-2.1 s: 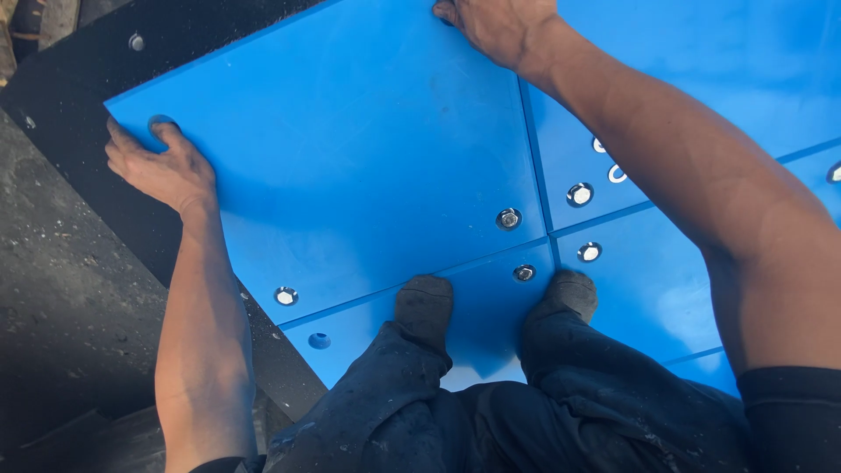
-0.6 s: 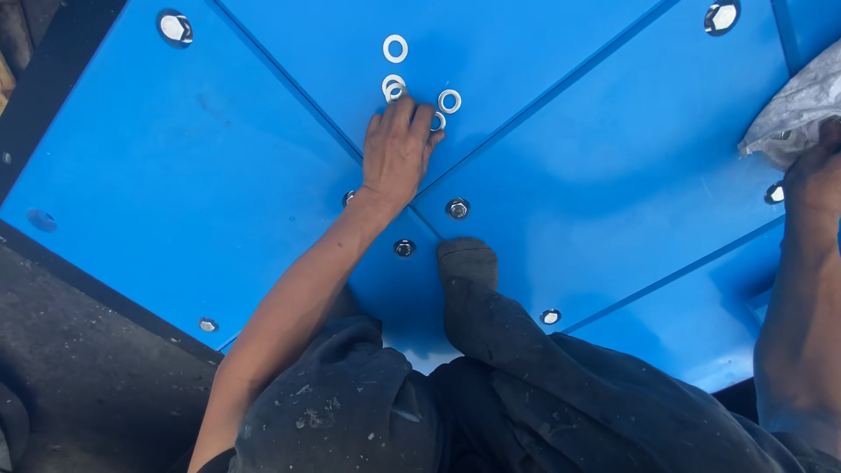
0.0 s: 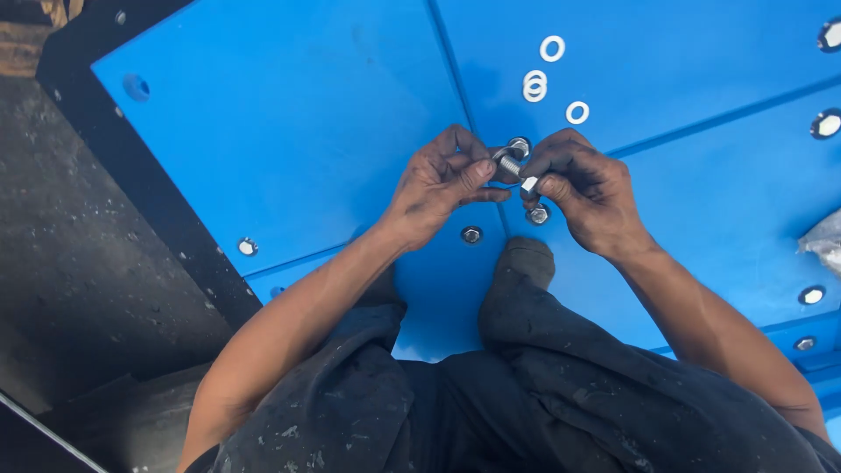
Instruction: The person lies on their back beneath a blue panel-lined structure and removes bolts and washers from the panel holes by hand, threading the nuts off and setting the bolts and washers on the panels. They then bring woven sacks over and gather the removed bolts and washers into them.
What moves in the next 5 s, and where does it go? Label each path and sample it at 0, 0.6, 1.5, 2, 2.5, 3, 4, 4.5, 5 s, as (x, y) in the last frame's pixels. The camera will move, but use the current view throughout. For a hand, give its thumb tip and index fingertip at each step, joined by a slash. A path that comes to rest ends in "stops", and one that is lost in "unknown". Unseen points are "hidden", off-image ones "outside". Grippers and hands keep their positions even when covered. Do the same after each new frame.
silver hex bolt: (522, 179) (250, 173) (105, 108) (116, 103) (136, 96) (122, 96) (132, 89) stops
flat silver washer: (503, 158) (324, 130) (129, 101) (138, 96) (140, 94) (143, 91) hidden hidden hidden
left hand: (486, 170)/(484, 165) (238, 182)/(251, 151) (154, 143)/(132, 150) (158, 143)/(138, 149) (154, 145)/(135, 149) stops
right hand: (537, 188)/(526, 180) (257, 195)/(255, 158) (114, 100)/(93, 103) (126, 101)/(115, 100) (138, 96)/(139, 82) (134, 112)/(112, 79) (136, 100)/(145, 78) (147, 97)/(133, 86) (134, 104)/(135, 75)

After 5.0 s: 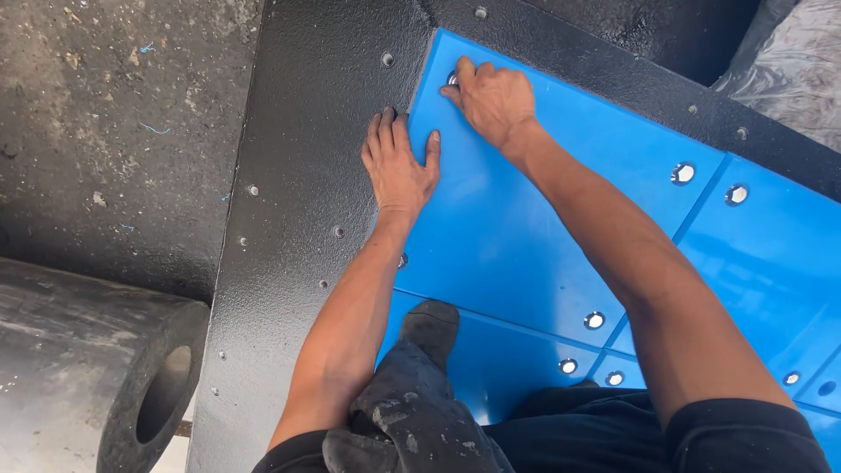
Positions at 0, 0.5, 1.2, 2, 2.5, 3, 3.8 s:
right hand: (447, 89)/(475, 75) (460, 95)/(466, 76) (457, 89)/(477, 65) (455, 79)/(474, 85) (470, 86)/(467, 62) (456, 94)/(471, 72) (467, 86)/(473, 73)

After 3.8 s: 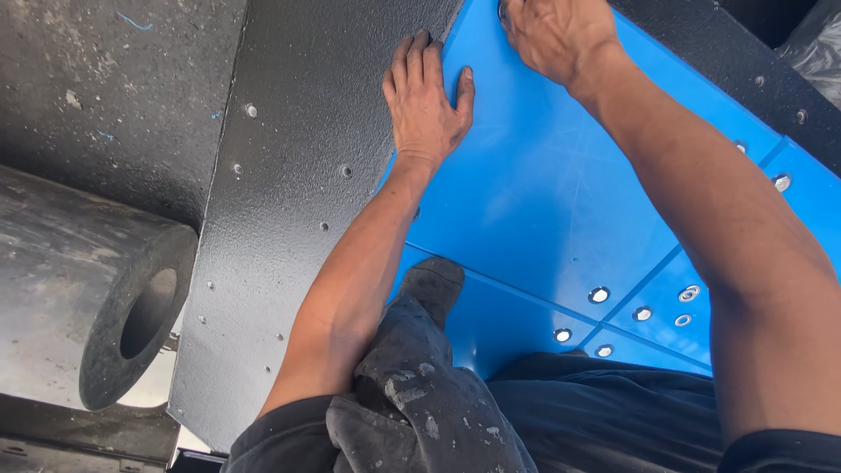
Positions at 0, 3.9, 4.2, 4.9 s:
silver hex bolt: (503, 11) (521, 15) stops
left hand: (467, 78)/(437, 46) (510, 50)/(491, 6) (532, 27)/(532, 1) (529, 37)/(538, 8)
right hand: (521, 19)/(530, 3) (749, 353)/(768, 339) unknown

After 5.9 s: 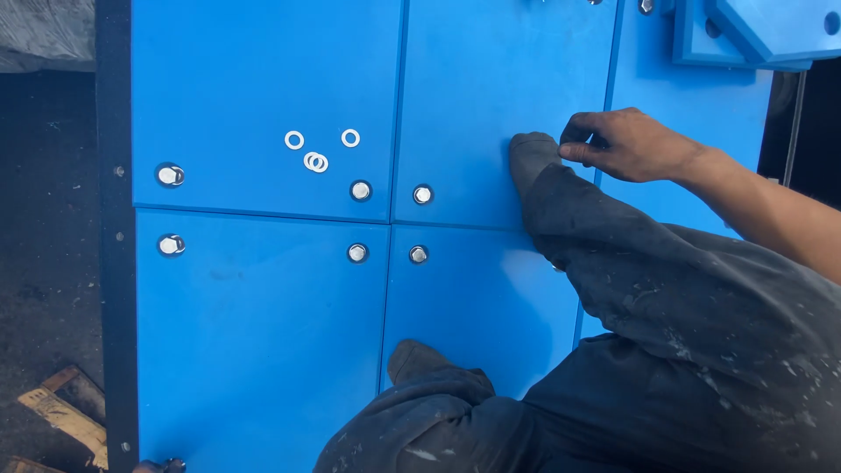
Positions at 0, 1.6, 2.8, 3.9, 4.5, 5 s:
right hand: (569, 148)/(579, 137) outside unknown

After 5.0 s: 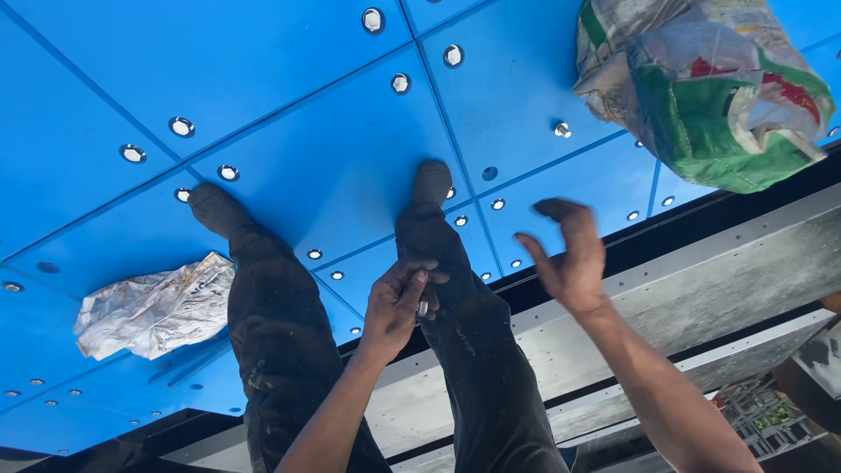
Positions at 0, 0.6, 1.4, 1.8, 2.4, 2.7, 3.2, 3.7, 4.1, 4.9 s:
silver hex bolt: (423, 307) (280, 319) (146, 363) hidden hidden hidden hidden hidden hidden hidden
green and white printed sack: (696, 89) (611, 55) outside outside outside outside outside outside outside outside
white woven sack of bolts: (155, 309) (155, 309) (155, 309) (155, 309) (155, 309) (155, 309) (155, 309) (163, 310) (191, 286) (78, 375)
left hand: (424, 276)/(433, 266) (295, 315)/(300, 307) (137, 363)/(136, 348) (62, 438)/(77, 421) (39, 437)/(56, 431) outside (108, 438)/(121, 431) (60, 364)/(105, 356) (120, 339)/(134, 334) outside
right hand: (517, 237)/(543, 210) (580, 99)/(618, 80) outside outside outside outside outside outside outside outside

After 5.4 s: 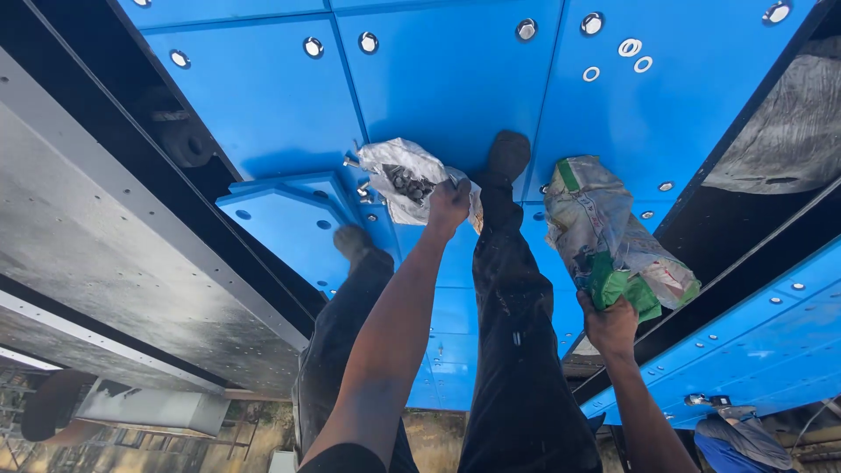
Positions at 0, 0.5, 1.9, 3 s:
green and white printed sack: (607, 243) (618, 236) (565, 192) (557, 104)
left hand: (464, 190)/(465, 188) (354, 76)/(330, 105) outside (606, 119)/(584, 101)
right hand: (580, 292)/(590, 298) (566, 280)/(593, 267) (615, 156)/(598, 165) (418, 147)/(414, 143)

